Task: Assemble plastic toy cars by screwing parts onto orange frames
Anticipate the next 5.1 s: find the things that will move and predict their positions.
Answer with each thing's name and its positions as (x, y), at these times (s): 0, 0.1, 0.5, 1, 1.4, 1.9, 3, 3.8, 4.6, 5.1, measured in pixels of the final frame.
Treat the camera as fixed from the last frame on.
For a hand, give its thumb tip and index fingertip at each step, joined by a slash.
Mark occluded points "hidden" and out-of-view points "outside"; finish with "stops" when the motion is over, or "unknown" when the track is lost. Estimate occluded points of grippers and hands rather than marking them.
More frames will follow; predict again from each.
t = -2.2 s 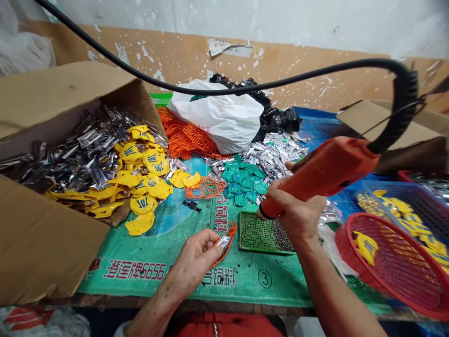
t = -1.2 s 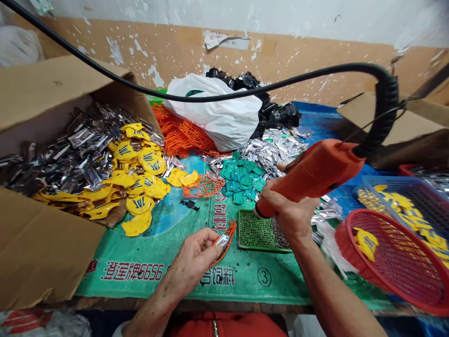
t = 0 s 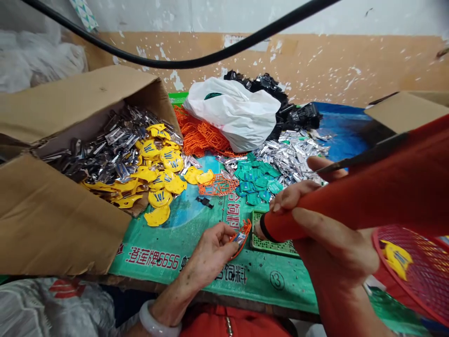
orange electric screwdriver: (372, 192) (367, 194) (350, 194) (354, 198) (357, 205) (396, 179) (340, 181) (333, 181) (384, 194) (342, 198)
orange toy car frame with silver trim: (241, 240) (242, 239) (241, 241) (240, 242) (238, 244) (235, 237) (235, 236) (229, 224) (234, 226) (239, 235)
left hand: (244, 242)/(239, 242) (246, 241)/(240, 242) (247, 242)/(243, 241) (245, 243)/(242, 242) (243, 246)/(240, 242) (239, 238)/(238, 236) (236, 234)/(238, 231) (225, 231)/(221, 217) (232, 236)/(233, 232) (234, 241)/(237, 239)
right hand: (291, 206)/(311, 163) (284, 209)/(303, 167) (271, 215)/(280, 194) (264, 218)/(286, 177) (259, 223)/(278, 186) (299, 196)/(315, 179) (282, 191)/(291, 193) (279, 192)/(288, 192) (346, 197)/(364, 157) (307, 213)/(315, 159)

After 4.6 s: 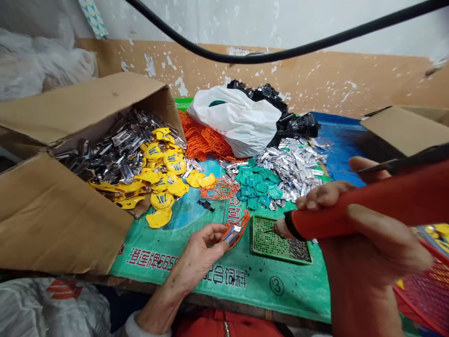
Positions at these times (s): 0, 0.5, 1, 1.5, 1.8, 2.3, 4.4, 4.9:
orange electric screwdriver: (379, 201) (340, 204) (339, 213) (333, 209) (328, 206) (325, 206) (342, 138) (342, 138)
orange toy car frame with silver trim: (236, 230) (240, 239) (237, 233) (236, 233) (236, 232) (235, 233) (237, 233) (216, 223)
left hand: (234, 240)/(234, 236) (236, 244)/(239, 243) (238, 248)/(238, 242) (239, 246)/(238, 248) (239, 245)/(240, 248) (239, 245)/(236, 253) (226, 231)/(226, 232) (205, 229)/(204, 215)
right hand: (344, 203)/(360, 167) (310, 216)/(316, 167) (317, 220)/(324, 172) (296, 220)/(311, 174) (289, 219)/(304, 175) (285, 217)/(298, 176) (287, 229)/(313, 202) (223, 221)/(217, 208)

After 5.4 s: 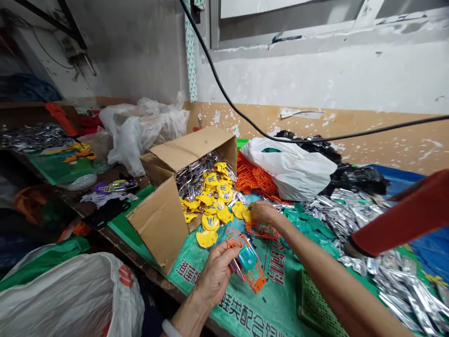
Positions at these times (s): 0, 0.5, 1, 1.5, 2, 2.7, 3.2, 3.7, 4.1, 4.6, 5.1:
orange toy car frame with silver trim: (246, 260) (256, 269) (264, 275) (268, 268) (272, 263) (275, 267) (275, 269) (276, 268) (276, 266) (277, 265) (289, 280)
yellow toy car hood: (248, 215) (253, 219) (271, 266) (300, 272) (297, 281) (308, 286) (313, 289) (312, 289) (312, 291) (311, 291) (298, 285)
left hand: (241, 247)/(244, 244) (241, 239)/(253, 240) (267, 265)/(272, 272) (269, 284)/(279, 270) (270, 279)/(280, 251) (286, 299)/(302, 275) (298, 309)/(307, 285) (298, 307)/(308, 286) (295, 308)/(306, 289) (296, 308)/(306, 286) (284, 311)/(300, 321)
right hand: (247, 209)/(248, 206) (260, 219)/(257, 220) (265, 284)/(273, 258) (297, 294)/(303, 255) (293, 299)/(296, 259) (313, 313)/(306, 263) (320, 321)/(310, 267) (318, 321)/(309, 267) (317, 325)/(312, 269) (308, 323)/(310, 270) (286, 302)/(295, 260)

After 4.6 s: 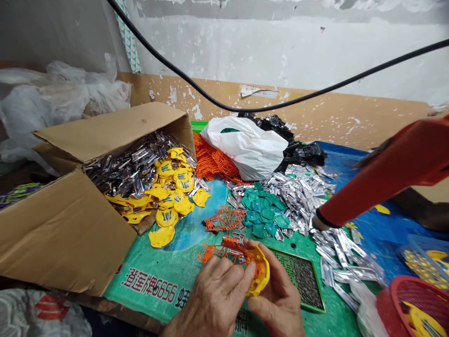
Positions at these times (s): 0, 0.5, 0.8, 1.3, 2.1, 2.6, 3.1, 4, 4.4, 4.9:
orange electric screwdriver: (386, 171) (386, 171) (386, 171) (386, 171) (386, 171) (386, 171) (362, 213) (359, 228) (358, 230) (376, 234)
orange toy car frame with silver trim: (230, 252) (242, 263) (236, 309) (230, 313) (234, 322) (239, 320) (233, 324) (234, 323) (235, 326) (238, 324)
yellow toy car hood: (259, 271) (248, 267) (237, 263) (239, 259) (244, 275) (246, 276) (241, 277) (242, 277) (244, 279) (245, 279)
left hand: (245, 292)/(256, 266) (235, 297)/(250, 302) (236, 302)/(247, 287) (236, 261)/(242, 270) (248, 281)/(251, 282) (250, 280)/(250, 281) (246, 281)/(247, 284) (246, 280)/(248, 284) (249, 282)/(251, 285) (253, 283)/(253, 287)
right hand: (256, 303)/(261, 248) (238, 287)/(249, 241) (239, 254)/(234, 240) (240, 258)/(239, 250) (245, 282)/(247, 270) (326, 216)/(345, 185) (293, 226)/(297, 214) (294, 236)/(300, 237) (291, 238)/(299, 236) (298, 237)/(307, 235)

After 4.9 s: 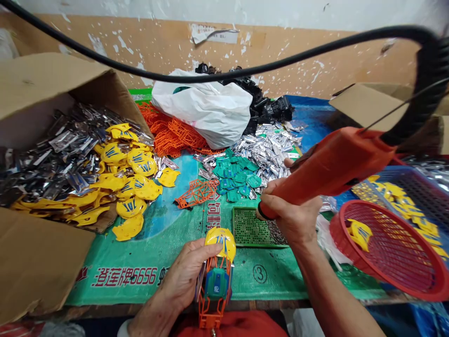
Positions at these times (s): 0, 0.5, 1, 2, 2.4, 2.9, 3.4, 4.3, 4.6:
orange electric screwdriver: (326, 171) (324, 193) (301, 197) (306, 210) (328, 198) (333, 178) (329, 179) (351, 178) (320, 211)
right hand: (263, 194)/(270, 190) (259, 214)/(290, 157) (235, 222)/(258, 176) (231, 230)/(254, 186) (262, 209)/(291, 164) (265, 200)/(276, 203) (264, 200)/(274, 201) (274, 199)/(284, 194) (267, 228)/(294, 173)

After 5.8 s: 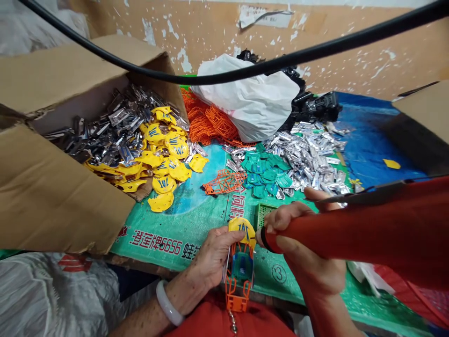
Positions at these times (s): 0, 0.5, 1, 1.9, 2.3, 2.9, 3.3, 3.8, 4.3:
orange electric screwdriver: (368, 227) (415, 220) (425, 197) (410, 200) (417, 199) (409, 231) (388, 216) (391, 213) (394, 224)
yellow toy car hood: (242, 231) (241, 230) (243, 231) (245, 235) (248, 239) (249, 234) (250, 235) (248, 233) (247, 232)
left hand: (251, 234)/(249, 236) (248, 231)/(248, 235) (250, 233)/(251, 237) (252, 238)/(252, 239) (249, 243)/(254, 245) (248, 237)/(251, 236) stops
right hand: (277, 235)/(307, 193) (315, 218)/(366, 171) (310, 206)/(324, 204) (305, 205)/(318, 203) (309, 205)/(319, 205) (322, 242)/(374, 171) (291, 232)/(327, 173) (281, 231)/(316, 176) (268, 236)/(305, 185)

